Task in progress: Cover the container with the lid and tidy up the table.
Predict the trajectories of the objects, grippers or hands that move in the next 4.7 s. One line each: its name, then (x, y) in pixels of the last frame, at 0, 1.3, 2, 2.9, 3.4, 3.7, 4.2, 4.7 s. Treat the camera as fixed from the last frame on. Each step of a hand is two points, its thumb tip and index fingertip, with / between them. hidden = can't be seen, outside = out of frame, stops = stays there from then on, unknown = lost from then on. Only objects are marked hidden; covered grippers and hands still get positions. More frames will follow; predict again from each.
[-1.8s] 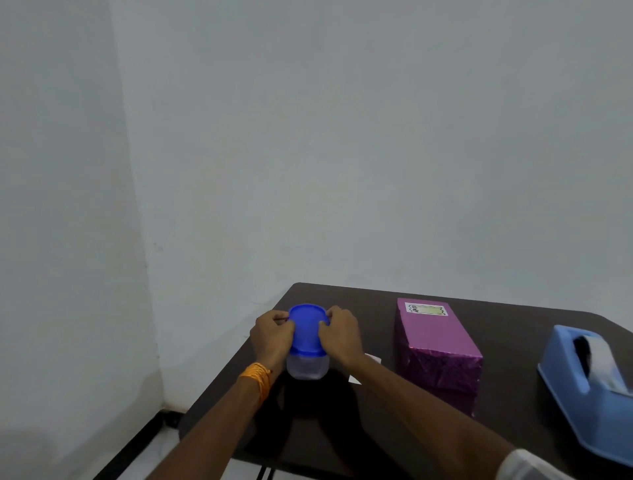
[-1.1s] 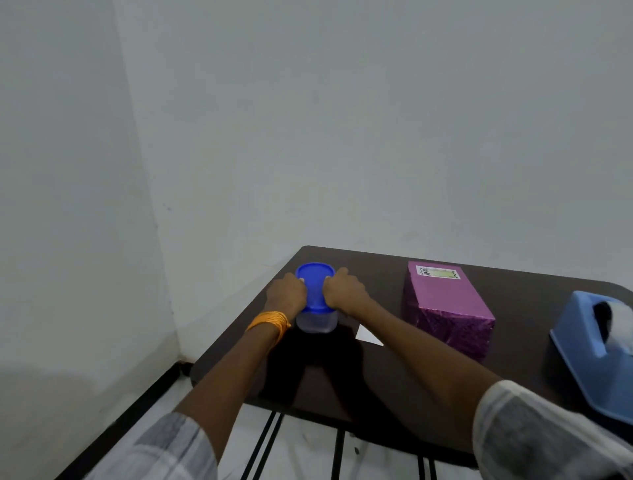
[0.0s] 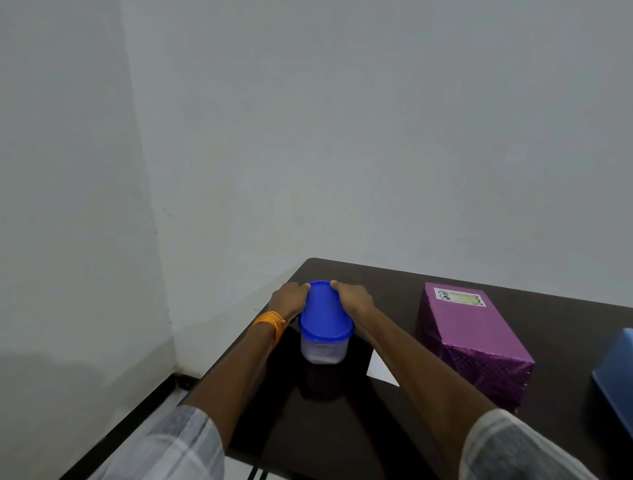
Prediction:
blue oval lid: (325, 311) (320, 296) (324, 269) stops
clear plastic container: (324, 349) (318, 330) (321, 294) (328, 288) stops
blue tape dispenser: (618, 376) (618, 376) (618, 376) (618, 376) (618, 376) (632, 395) outside outside
left hand: (305, 283)/(303, 298) (314, 332)/(313, 304) (316, 295)/(313, 274) (445, 281)/(435, 250) outside/(616, 341) outside outside outside
right hand: (331, 282)/(334, 296) (324, 331)/(334, 299) (322, 292)/(335, 272) (463, 269)/(481, 243) outside outside outside outside

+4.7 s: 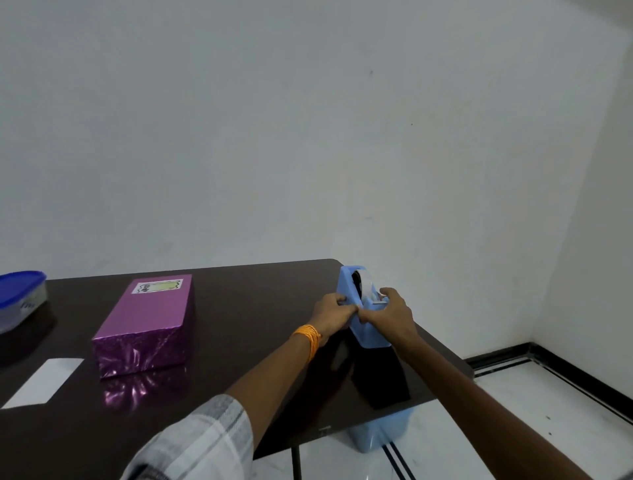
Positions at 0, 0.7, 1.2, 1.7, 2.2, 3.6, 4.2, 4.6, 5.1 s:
purple gift-wrapped box: (146, 322) (146, 322) (150, 319) (177, 300) (188, 282) (190, 277) stops
white paper slip: (44, 382) (44, 382) (44, 382) (44, 382) hidden (40, 382) (54, 372) (106, 313) (246, 249)
left hand: (359, 306)/(347, 299) (148, 292)/(153, 281) (128, 324)/(127, 333) (149, 299)/(159, 294) (163, 277)/(173, 274) outside/(8, 351) (40, 366)/(41, 365) (100, 303)/(99, 301) (238, 239)/(240, 238)
right hand: (355, 316)/(373, 300) (182, 294)/(202, 276) (156, 316)/(172, 308) (186, 296)/(195, 291) (193, 275)/(201, 273) (30, 376)/(57, 349) (57, 355)/(60, 368) (109, 304)/(105, 300) (244, 248)/(247, 240)

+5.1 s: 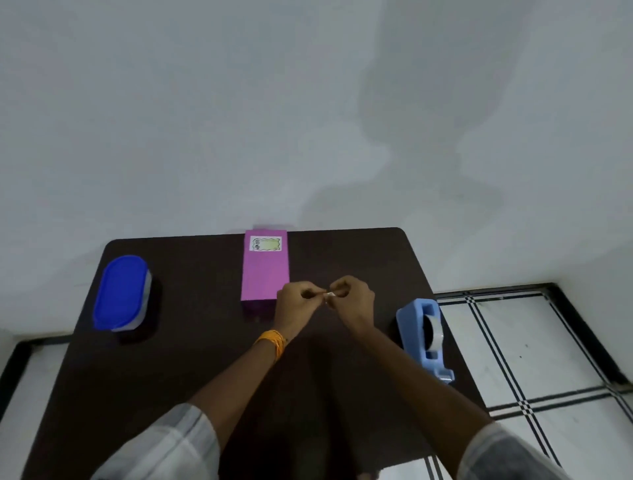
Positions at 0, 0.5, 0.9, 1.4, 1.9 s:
white paper slip: (327, 295) (407, 271) (440, 270) (479, 248) hidden
left hand: (324, 297)/(326, 294) (425, 276)/(421, 267) (455, 269)/(456, 262) (501, 248)/(496, 240) (507, 251)/(510, 250)
right hand: (328, 299)/(331, 292) (426, 273)/(424, 264) (456, 269)/(459, 269) (499, 249)/(503, 247) (511, 253)/(504, 254)

